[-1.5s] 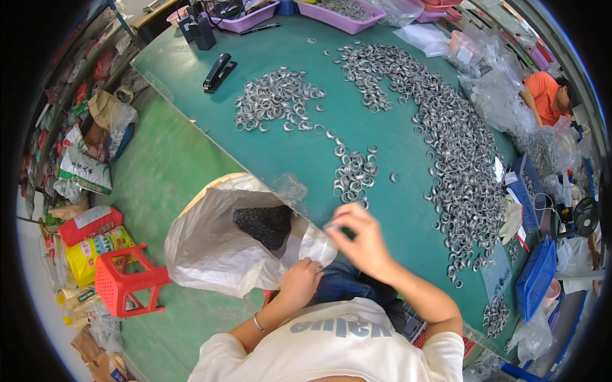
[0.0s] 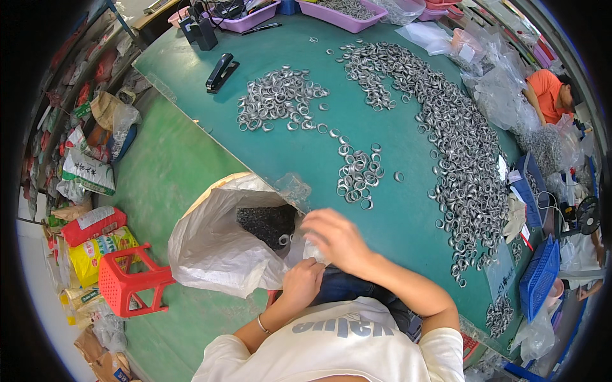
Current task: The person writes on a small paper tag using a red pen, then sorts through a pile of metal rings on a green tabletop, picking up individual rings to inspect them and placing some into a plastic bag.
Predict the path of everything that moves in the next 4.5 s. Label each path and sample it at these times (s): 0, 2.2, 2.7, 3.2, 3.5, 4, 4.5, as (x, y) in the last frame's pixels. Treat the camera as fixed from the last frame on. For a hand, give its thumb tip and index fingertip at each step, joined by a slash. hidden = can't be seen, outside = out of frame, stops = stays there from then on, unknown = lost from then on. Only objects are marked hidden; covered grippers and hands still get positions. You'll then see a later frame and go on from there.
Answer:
silver metal ring: hidden (372, 181) (374, 185) (287, 241) hidden hidden hidden
right hand: (314, 232)/(310, 222) (330, 217)/(331, 206) (373, 185)/(376, 181) (324, 224)/(326, 211) (348, 198)/(361, 194) (317, 229)/(321, 221) (368, 190)/(377, 188)

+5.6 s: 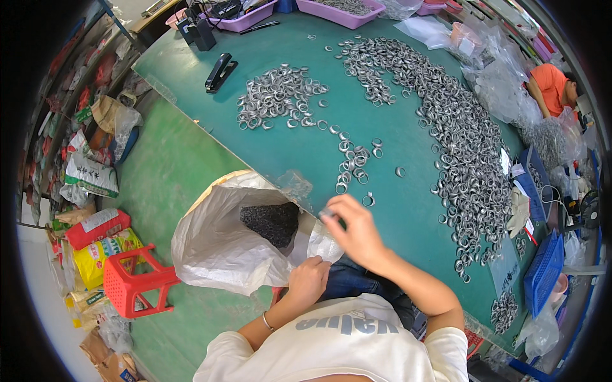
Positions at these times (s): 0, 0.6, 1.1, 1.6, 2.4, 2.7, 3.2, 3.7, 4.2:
silver metal ring: (368, 201) (371, 201) (494, 247) (514, 268) hidden hidden hidden hidden hidden
silver metal ring: (400, 172) (400, 172) (400, 172) (400, 172) (397, 165) (379, 153) (378, 155) hidden hidden
right hand: (325, 219)/(328, 213) (365, 210)/(371, 196) (492, 250)/(497, 247) (510, 268)/(512, 267) (395, 169)/(399, 162) (377, 158)/(381, 149) (376, 163)/(376, 153) (338, 186)/(337, 171) (370, 163)/(373, 165)

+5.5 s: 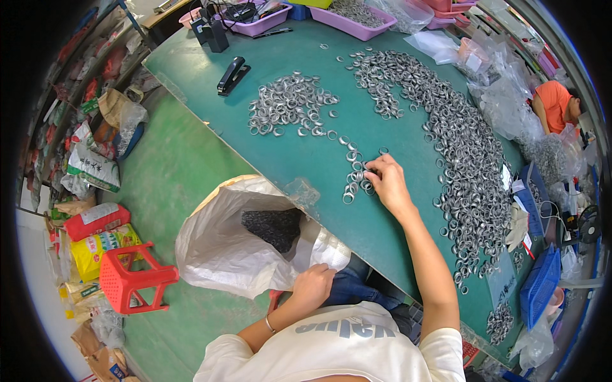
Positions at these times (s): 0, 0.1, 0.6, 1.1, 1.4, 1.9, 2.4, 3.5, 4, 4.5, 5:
silver metal ring: (366, 172) (367, 170) (330, 216) hidden hidden hidden hidden hidden hidden hidden hidden
silver metal ring: hidden hidden hidden (353, 157) (362, 160) (382, 191) (401, 204) (534, 183) hidden hidden hidden
silver metal ring: hidden hidden hidden hidden hidden hidden hidden hidden (368, 185) (324, 223) hidden
right hand: (369, 172)/(370, 165) (369, 171)/(370, 166) (334, 219)/(333, 214) (358, 162)/(354, 157) (364, 164)/(363, 161) (384, 199)/(382, 193) (402, 214)/(401, 209) (528, 181)/(529, 179) (370, 194)/(370, 181) (332, 224)/(327, 217) (360, 173)/(363, 167)

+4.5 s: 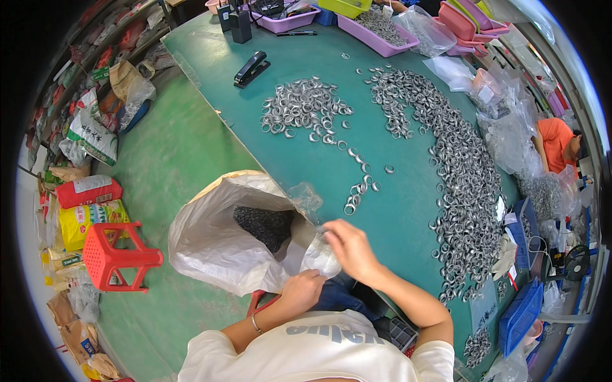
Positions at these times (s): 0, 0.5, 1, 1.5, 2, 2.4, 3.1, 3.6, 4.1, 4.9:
silver metal ring: hidden hidden (363, 199) (350, 208) (299, 241) hidden hidden hidden hidden hidden
bunch of silver metal rings: hidden hidden hidden hidden hidden (322, 129) (318, 129) (356, 173) (385, 208) (376, 206)
left hand: (321, 284)/(322, 283) (322, 284)/(324, 282) (321, 285)/(324, 282) (321, 284)/(324, 282) (322, 284)/(323, 282) (310, 278)/(314, 264) (312, 141)/(288, 114) (351, 185)/(345, 154) (369, 209)/(371, 180) (317, 285)/(322, 280)
right hand: (330, 232)/(325, 224) (362, 186)/(367, 181) (320, 228)/(321, 216) (353, 215)/(356, 210) (305, 244)/(307, 236) (362, 182)/(361, 177) (329, 137)/(330, 116) (357, 185)/(357, 166) (398, 182)/(396, 173) (392, 195)/(394, 190)

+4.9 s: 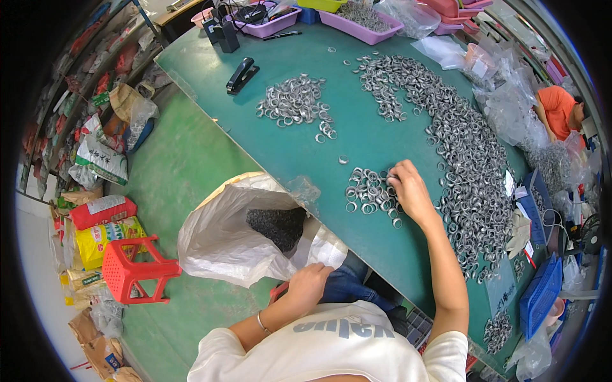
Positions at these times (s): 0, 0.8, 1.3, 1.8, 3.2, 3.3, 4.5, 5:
silver metal ring: hidden hidden (386, 190) (336, 220) hidden hidden hidden hidden
right hand: (391, 180)/(393, 174) (322, 231)/(315, 225) (381, 190)/(392, 194) (340, 227)/(344, 223) (332, 230)/(332, 223) (345, 220)/(346, 214) (303, 230)/(307, 222) (391, 211)/(392, 203)

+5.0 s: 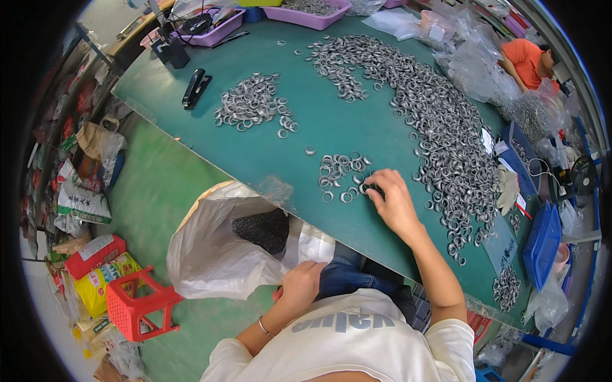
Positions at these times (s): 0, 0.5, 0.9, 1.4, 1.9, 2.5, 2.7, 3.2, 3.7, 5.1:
silver metal ring: hidden hidden (360, 185) (275, 231) hidden hidden hidden hidden hidden hidden
silver metal ring: hidden hidden hidden hidden hidden (372, 180) (348, 191) hidden hidden hidden
silver metal ring: hidden hidden hidden hidden hidden hidden (379, 171) (382, 172) (381, 199) (376, 240)
left hand: (318, 272)/(325, 265) (320, 271)/(326, 265) (320, 271)/(327, 264) (320, 272)/(326, 266) (320, 271)/(327, 265) (321, 270)/(326, 265) (320, 271)/(327, 265) (321, 271)/(326, 265) (324, 268)/(329, 253) (374, 250)/(382, 223)
right hand: (371, 191)/(370, 183) (357, 193)/(358, 186) (367, 191)/(364, 186) (326, 220)/(329, 209) (354, 203)/(353, 193) (374, 184)/(372, 173) (350, 198)/(348, 185) (382, 176)/(385, 169) (381, 198)/(374, 201) (377, 252)/(376, 243)

